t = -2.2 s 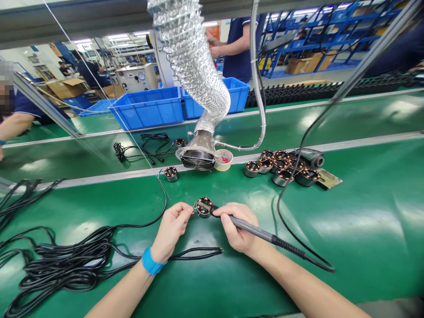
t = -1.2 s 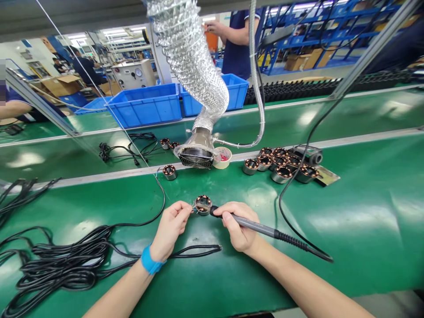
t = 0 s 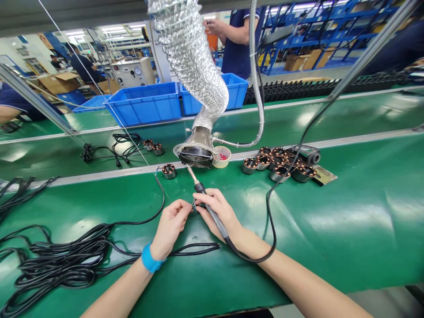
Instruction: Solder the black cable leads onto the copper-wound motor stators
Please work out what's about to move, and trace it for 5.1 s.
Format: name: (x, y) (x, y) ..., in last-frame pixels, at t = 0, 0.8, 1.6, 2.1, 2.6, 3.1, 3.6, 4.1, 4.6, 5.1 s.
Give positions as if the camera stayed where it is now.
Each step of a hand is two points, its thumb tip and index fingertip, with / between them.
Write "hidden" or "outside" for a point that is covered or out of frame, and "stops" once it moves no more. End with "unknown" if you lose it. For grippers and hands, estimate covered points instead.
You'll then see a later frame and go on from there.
grey soldering iron: (212, 212) (208, 215) (218, 209) (235, 211) (257, 226) (252, 225) (259, 221) (258, 220) (215, 218) (211, 208)
bundled black cable: (73, 250) (71, 251) (74, 250) (76, 249) (83, 247) (83, 248) (84, 247) (86, 247) (81, 251) (75, 258)
right hand: (202, 207)/(194, 196) (201, 210)/(190, 199) (207, 205)/(204, 194) (221, 201)/(215, 195) (231, 214)/(223, 220) (228, 213)/(219, 221) (235, 208)/(225, 216) (234, 207)/(224, 215) (205, 212)/(199, 202) (202, 211)/(196, 196)

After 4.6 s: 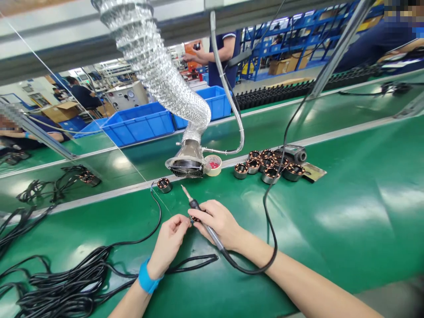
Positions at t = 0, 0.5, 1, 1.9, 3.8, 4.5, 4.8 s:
grey soldering iron: (207, 227) (204, 218) (204, 218) (209, 227) hidden hidden (207, 224)
copper-wound motor stator: (195, 218) (195, 214) (196, 214) (159, 183) (110, 160) stops
bundled black cable: (74, 276) (70, 279) (71, 278) (70, 275) (102, 224) (75, 172) (68, 175)
left hand: (191, 218)/(190, 228) (182, 216)/(177, 222) (188, 215)/(186, 217) (139, 178)/(148, 184) (134, 168)/(125, 175) (64, 181)/(60, 169) (144, 227)/(144, 218)

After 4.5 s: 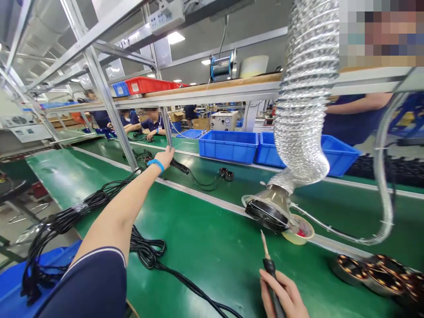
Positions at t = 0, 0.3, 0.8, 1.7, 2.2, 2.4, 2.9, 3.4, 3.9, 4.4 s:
grey soldering iron: hidden (281, 306) outside outside outside outside (274, 288) (273, 287) (282, 291) (285, 289)
copper-wound motor stator: outside outside outside outside outside (283, 294) (255, 267) (257, 274) (263, 275) (266, 275)
bundled black cable: (147, 249) (147, 249) (153, 254) (137, 248) stops
left hand: (176, 171)/(177, 162) (208, 243)/(208, 234) (223, 296)/(223, 297) (242, 272)/(240, 266) (258, 304)/(259, 305) (244, 256)/(244, 265) (249, 247)/(242, 257) (258, 260)/(247, 263) (253, 252)/(248, 256) (253, 249)/(251, 259)

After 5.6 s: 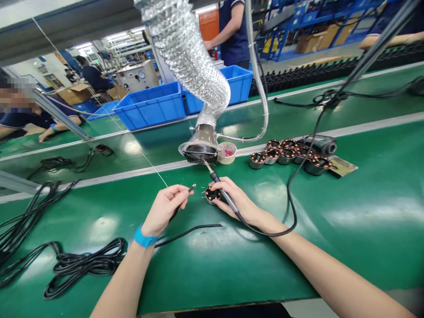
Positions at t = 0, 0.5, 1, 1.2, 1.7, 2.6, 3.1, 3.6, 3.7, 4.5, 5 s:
grey soldering iron: (226, 195) (216, 196) (217, 196) (219, 194) (216, 203) (235, 198) (237, 202) (242, 198) stops
left hand: (189, 191)/(191, 196) (193, 194)/(196, 199) (197, 195)/(195, 205) (197, 195)/(197, 200) (205, 204)/(205, 208) (195, 192)/(194, 196) stops
right hand: (215, 201)/(210, 191) (203, 197)/(200, 190) (203, 195)/(203, 188) (203, 193)/(208, 187) (204, 200)/(200, 193) (218, 190)/(211, 185) (218, 196)/(211, 199) (223, 189)/(216, 195) stops

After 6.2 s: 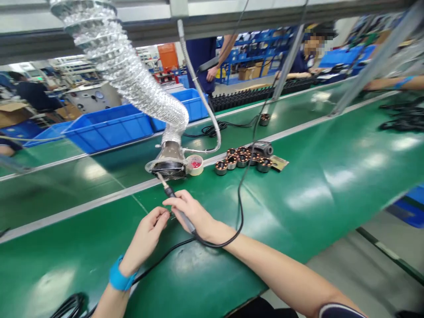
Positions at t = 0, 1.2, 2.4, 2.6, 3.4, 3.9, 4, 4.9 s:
grey soldering iron: (182, 213) (180, 216) (184, 214) (186, 213) (197, 209) (214, 217) (213, 217) (216, 212)
bundled black cable: (70, 307) outside outside outside outside stops
right hand: (175, 213)/(162, 204) (173, 212)/(160, 207) (178, 212)/(167, 206) (178, 213)/(168, 205) (185, 202)/(180, 198) (196, 204)/(188, 221) (195, 204)/(187, 221) (199, 199)/(189, 216)

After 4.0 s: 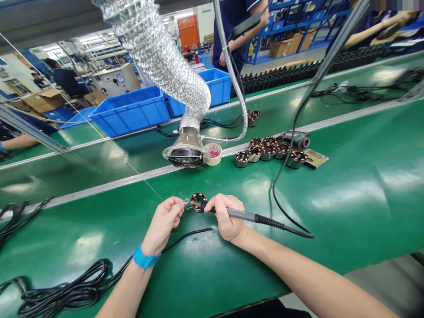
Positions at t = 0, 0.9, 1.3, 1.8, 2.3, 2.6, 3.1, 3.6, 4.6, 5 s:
grey soldering iron: (236, 213) (240, 209) (238, 209) (213, 211) (198, 211) (195, 212) (198, 213) (200, 215) (209, 205) (236, 216)
copper-wound motor stator: (198, 201) (198, 201) (198, 201) (195, 204) (191, 206) hidden hidden hidden (198, 201) (197, 203)
bundled black cable: (68, 291) (69, 290) (69, 291) (68, 292) (183, 244) (194, 240) (179, 246) (54, 301) stops
left hand: (188, 201)/(184, 208) (187, 201)/(184, 209) (187, 200)/(184, 208) (187, 200)/(184, 208) (190, 207)/(188, 206) (191, 210)/(187, 205) (194, 209)/(190, 217) (188, 203)/(188, 213) stops
right hand: (217, 197)/(206, 213) (221, 192)/(208, 208) (221, 192)/(207, 207) (198, 200)/(192, 199) (192, 210)/(180, 197) (192, 215)/(179, 203) (194, 212)/(183, 205) (193, 208)/(180, 203) (198, 203)/(192, 191) (214, 198)/(205, 210)

